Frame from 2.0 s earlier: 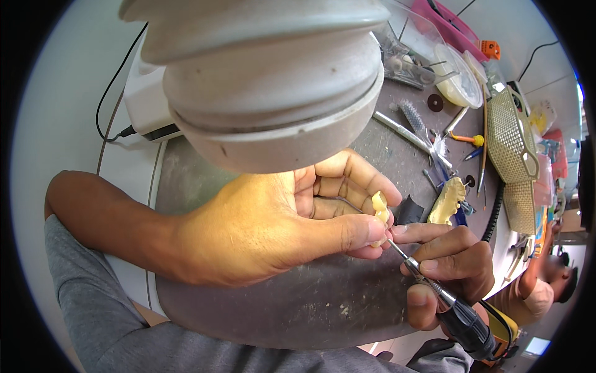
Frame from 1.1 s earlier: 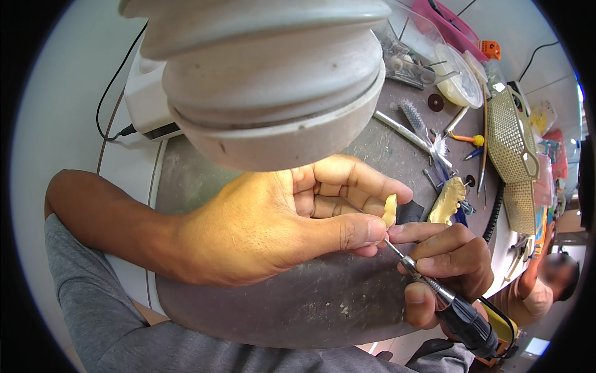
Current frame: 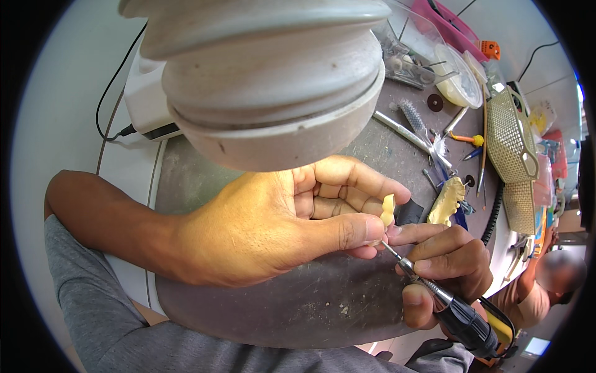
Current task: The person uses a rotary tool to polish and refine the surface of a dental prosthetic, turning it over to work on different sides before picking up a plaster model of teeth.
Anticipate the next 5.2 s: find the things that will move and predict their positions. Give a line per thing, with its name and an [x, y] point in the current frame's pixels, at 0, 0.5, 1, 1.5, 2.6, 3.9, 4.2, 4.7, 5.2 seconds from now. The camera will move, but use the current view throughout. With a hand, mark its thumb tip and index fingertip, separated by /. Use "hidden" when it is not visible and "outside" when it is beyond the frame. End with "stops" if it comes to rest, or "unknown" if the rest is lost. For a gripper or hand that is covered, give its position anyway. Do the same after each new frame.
right hand: [398, 300]/[425, 264] [398, 304]/[424, 265] [400, 289]/[426, 268] [400, 296]/[427, 264] [399, 302]/[427, 261] [400, 300]/[427, 263] [394, 287]/[423, 267] [397, 296]/[423, 264] [397, 292]/[424, 267]

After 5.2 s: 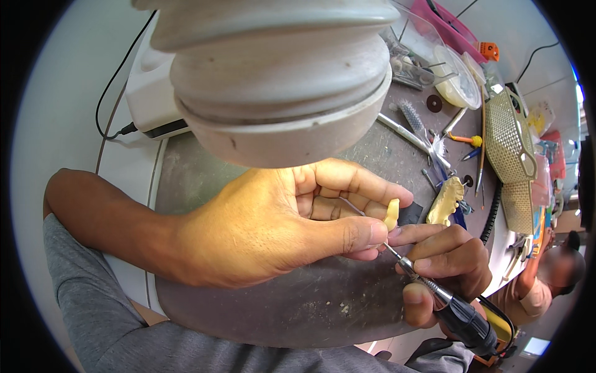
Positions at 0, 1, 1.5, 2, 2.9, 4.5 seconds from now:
cream dental bridge prosthetic: [390, 221] [392, 227] [389, 229] [375, 219] [377, 216] [366, 216]

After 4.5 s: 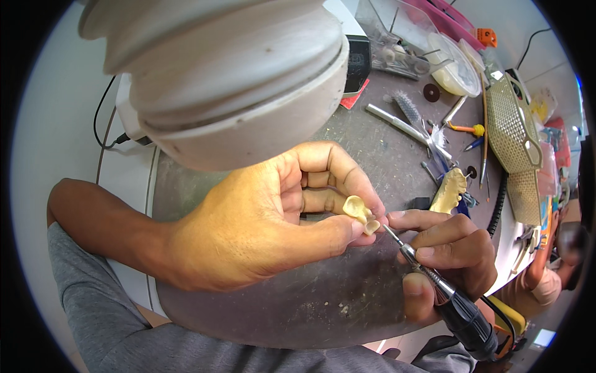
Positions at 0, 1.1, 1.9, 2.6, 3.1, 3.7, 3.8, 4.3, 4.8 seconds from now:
black and silver rotary tool: [448, 293] [439, 296] [440, 300] [444, 305] [442, 302] [442, 305] [438, 303] stops
right hand: [391, 282]/[426, 256] [386, 283]/[417, 257] [384, 288]/[417, 261] stops

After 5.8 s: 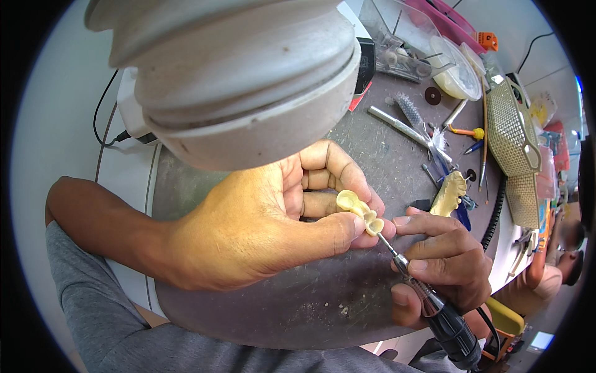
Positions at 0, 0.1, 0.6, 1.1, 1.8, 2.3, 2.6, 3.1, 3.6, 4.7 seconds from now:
cream dental bridge prosthetic: [355, 210] [355, 210] [367, 231] [382, 241] [375, 257] [372, 256] [371, 255] [372, 255] [371, 255] [386, 240]
black and silver rotary tool: [435, 307] [433, 303] [441, 272] [460, 273] [474, 288] [469, 284] [471, 280] [471, 276] [476, 277] [465, 258]
right hand: [379, 291]/[415, 265] [381, 289]/[419, 263] [374, 253]/[413, 226] [402, 250]/[433, 223] [441, 289]/[452, 254] [430, 291]/[441, 253] [431, 290]/[440, 253] [432, 281]/[439, 249] [440, 284]/[444, 249] [403, 245]/[441, 214]

